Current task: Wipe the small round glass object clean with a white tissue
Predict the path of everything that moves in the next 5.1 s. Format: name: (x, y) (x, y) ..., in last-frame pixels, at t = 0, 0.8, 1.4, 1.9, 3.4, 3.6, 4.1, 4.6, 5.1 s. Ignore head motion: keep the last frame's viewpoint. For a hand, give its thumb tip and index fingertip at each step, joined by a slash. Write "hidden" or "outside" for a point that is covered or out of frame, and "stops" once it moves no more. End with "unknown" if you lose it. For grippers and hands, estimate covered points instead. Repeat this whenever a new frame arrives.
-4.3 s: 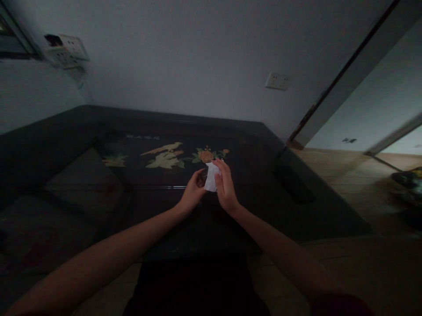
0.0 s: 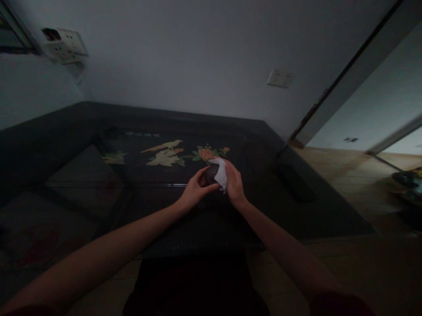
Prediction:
small round glass dish: (212, 176) (206, 178) (210, 176) (210, 176) (199, 175) stops
white tissue: (221, 174) (210, 178) (221, 174) (222, 171) (207, 175) (201, 179) (201, 173) (203, 175) (224, 169)
left hand: (219, 186)/(213, 167) (216, 186)/(212, 169) (218, 186)/(213, 166) (218, 182)/(214, 168) (188, 163)/(204, 166) stops
right hand: (226, 164)/(216, 161) (216, 172)/(206, 166) (225, 165)/(217, 163) (226, 161)/(218, 165) (213, 183)/(204, 179) (204, 191)/(195, 186) (206, 187)/(199, 175) (213, 185)/(200, 176) (226, 167)/(223, 165)

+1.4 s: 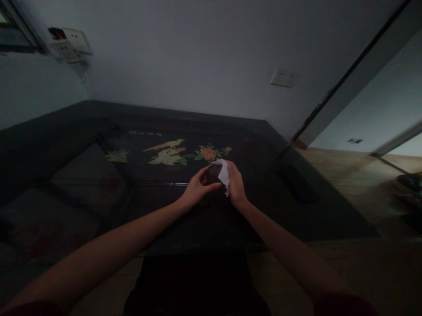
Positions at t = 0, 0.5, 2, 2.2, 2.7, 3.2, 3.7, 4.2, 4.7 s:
small round glass dish: (213, 176) (212, 175) (201, 174) (202, 172) (199, 175) (199, 174) (202, 174) (206, 179) (205, 176)
white tissue: (224, 174) (225, 171) (209, 174) (204, 178) (204, 172) (205, 174) (227, 169) (216, 178) (212, 179)
left hand: (221, 185)/(216, 166) (220, 182)/(216, 167) (191, 162)/(207, 166) (192, 163)/(207, 166) (192, 163)/(203, 167) (190, 163)/(204, 163) (192, 162)/(206, 166) (200, 163)/(210, 167) (198, 163)/(209, 166)
right hand: (228, 165)/(219, 163) (229, 161)/(220, 165) (215, 182)/(207, 179) (206, 191)/(197, 185) (208, 187)/(202, 175) (216, 185)/(203, 175) (229, 167)/(226, 164) (223, 175)/(216, 173) (218, 177)/(210, 177)

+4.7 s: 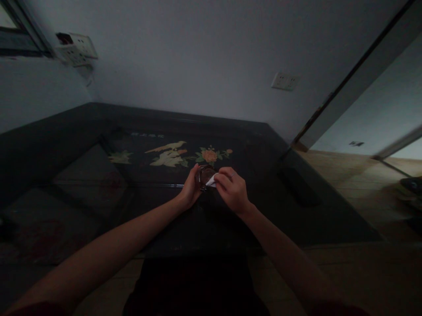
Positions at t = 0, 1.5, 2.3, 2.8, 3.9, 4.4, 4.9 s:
white tissue: (213, 181) (209, 167) (212, 167) (204, 169) (211, 165) (205, 175) (205, 172)
right hand: (219, 179)/(211, 179) (196, 193)/(196, 170) (203, 187)/(204, 166) (194, 196)/(194, 173) (201, 189)/(202, 164) (200, 200)/(193, 185) (199, 198)/(192, 179)

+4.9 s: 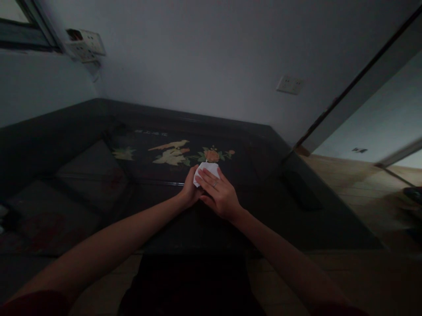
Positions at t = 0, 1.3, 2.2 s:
right hand: (199, 197)/(193, 179) (196, 195)/(194, 172) (206, 187)/(205, 167)

